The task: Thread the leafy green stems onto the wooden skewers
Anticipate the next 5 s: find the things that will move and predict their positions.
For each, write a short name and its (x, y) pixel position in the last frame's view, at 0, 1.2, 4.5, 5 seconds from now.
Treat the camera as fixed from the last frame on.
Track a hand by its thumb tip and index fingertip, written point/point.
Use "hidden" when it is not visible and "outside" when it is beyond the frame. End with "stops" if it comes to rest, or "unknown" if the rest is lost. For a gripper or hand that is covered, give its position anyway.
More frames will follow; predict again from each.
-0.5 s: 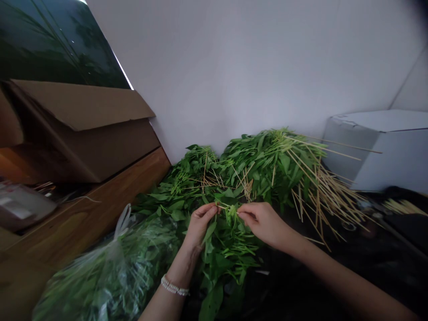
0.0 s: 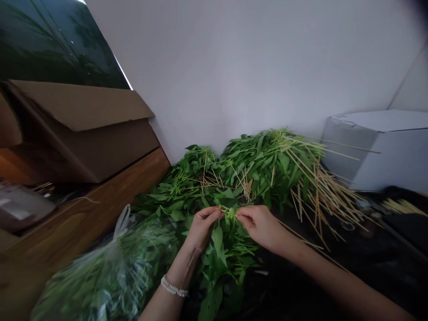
left hand: (222, 211)/(220, 209) (219, 209)/(217, 206) (229, 227)/(235, 219) (227, 217)/(230, 216)
right hand: (240, 216)/(239, 227) (245, 212)/(242, 219) (279, 229)/(276, 231) (278, 212)/(275, 215)

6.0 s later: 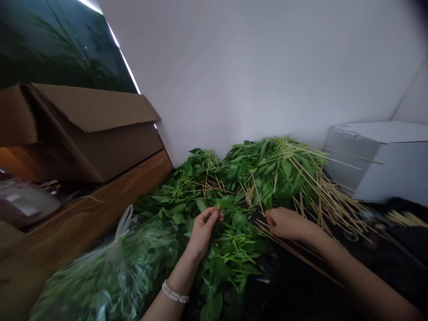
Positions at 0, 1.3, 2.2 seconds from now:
wooden skewer: (269, 231) (236, 218) (235, 220)
left hand: (220, 212)/(221, 209) (224, 215)/(226, 213) (226, 216)/(228, 216)
right hand: (276, 228)/(272, 228) (242, 220)/(235, 221) (240, 222)/(234, 225)

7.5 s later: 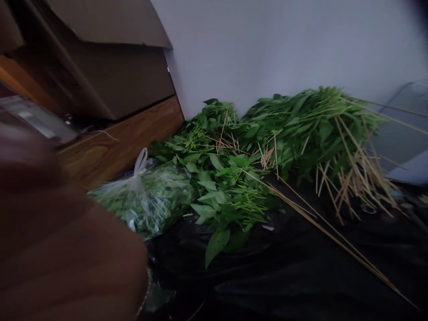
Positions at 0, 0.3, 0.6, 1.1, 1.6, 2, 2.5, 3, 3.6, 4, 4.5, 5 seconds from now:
wooden skewer: (271, 187) (271, 187) (260, 181) (258, 174) (256, 177) (254, 178) (291, 152) (269, 170) (258, 177) stops
leafy green stem: (237, 180) (233, 176) (230, 172) (228, 174) (228, 177) (236, 185) (308, 146) (280, 178) (245, 201) stops
leafy green stem: hidden hidden hidden hidden hidden hidden (235, 175) (233, 169) (228, 169) (231, 170) stops

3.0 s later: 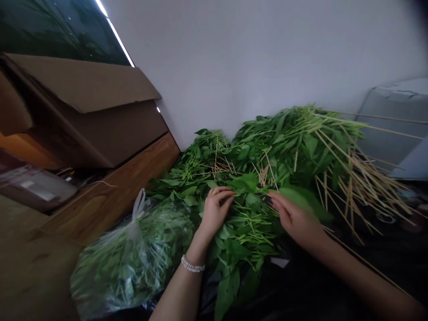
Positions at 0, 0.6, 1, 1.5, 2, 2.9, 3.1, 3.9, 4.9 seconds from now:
wooden skewer: (267, 193) (257, 203) (258, 202) (259, 202) (258, 203) (263, 186) (281, 173) (272, 179) (256, 198)
leafy green stem: (284, 193) (254, 225) (253, 223) (253, 222) (251, 224) (239, 190) (259, 167) (249, 177) (238, 213)
leafy green stem: (231, 197) (226, 200) (229, 200) (229, 200) (230, 200) (232, 187) (253, 159) (241, 169) (229, 204)
leafy green stem: hidden hidden hidden hidden hidden hidden hidden (235, 202) (217, 194)
left hand: (233, 197)/(237, 195) (230, 191)/(231, 187) (231, 192)/(232, 189) (231, 193)/(231, 189) (233, 194)/(232, 191) (220, 187)/(223, 185) (230, 192)/(232, 191) (238, 202)/(240, 200) (220, 187)/(219, 185)
right hand: (276, 203)/(266, 194) (268, 212)/(258, 203) (270, 210)/(260, 201) (270, 210)/(259, 202) (270, 212)/(258, 203) (277, 200)/(270, 197) (287, 190)/(282, 187) (283, 197)/(278, 193) (274, 208)/(263, 202)

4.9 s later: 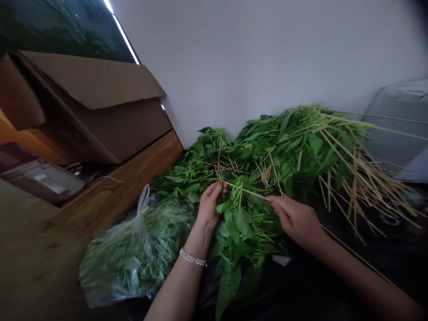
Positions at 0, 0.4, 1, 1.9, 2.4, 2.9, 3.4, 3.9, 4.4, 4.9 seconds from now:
wooden skewer: (259, 196) (258, 198) (258, 198) (258, 199) (258, 201) (266, 187) (282, 176) (274, 179) (274, 180) (281, 176)
leafy green stem: (240, 211) (239, 213) (239, 213) (238, 214) (238, 214) (243, 194) hidden hidden hidden hidden
leafy green stem: (220, 192) (219, 192) (220, 192) (222, 193) (227, 198) (235, 187) hidden hidden hidden hidden
left hand: (223, 185)/(222, 183) (222, 184)/(222, 183) (222, 184)/(222, 183) (225, 185)/(225, 186) (230, 189)/(230, 190) (242, 198)/(235, 184) (252, 217)/(251, 213) (248, 220)/(251, 214) (244, 205)/(246, 203) (237, 198)/(236, 195)
right hand: (277, 206)/(266, 200) (277, 208)/(264, 200) (277, 209)/(264, 201) (278, 210)/(264, 202) (275, 209)/(264, 204) (280, 199)/(273, 196) (288, 191)/(284, 188) (285, 194)/(280, 192) (284, 194)/(279, 193) (291, 193)/(285, 191)

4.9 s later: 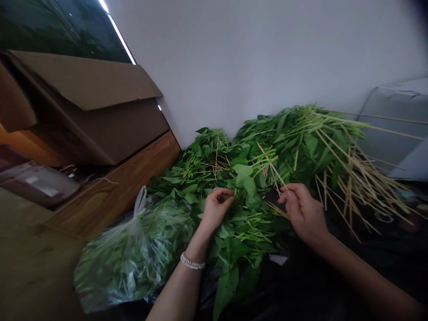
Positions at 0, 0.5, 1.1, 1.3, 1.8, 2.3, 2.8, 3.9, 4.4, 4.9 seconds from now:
wooden skewer: (278, 176) (286, 172) (285, 172) (284, 173) (283, 174) (267, 185) (255, 201) stops
leafy green stem: hidden hidden hidden hidden (240, 214) (218, 189) (217, 191) (220, 192) stops
left hand: (235, 199)/(234, 195) (237, 199)/(241, 197) (245, 209)/(246, 210) (243, 209)/(246, 209) (247, 214)/(249, 213) (219, 185)/(219, 183) (219, 185)/(219, 183) (222, 187)/(222, 184) (222, 187)/(222, 185) (225, 189)/(226, 187)
right hand: (288, 193)/(282, 191) (293, 192)/(287, 190) (292, 192)/(287, 190) (292, 192)/(286, 191) (290, 192)/(285, 191) (280, 199)/(274, 201) (269, 208)/(262, 208) stops

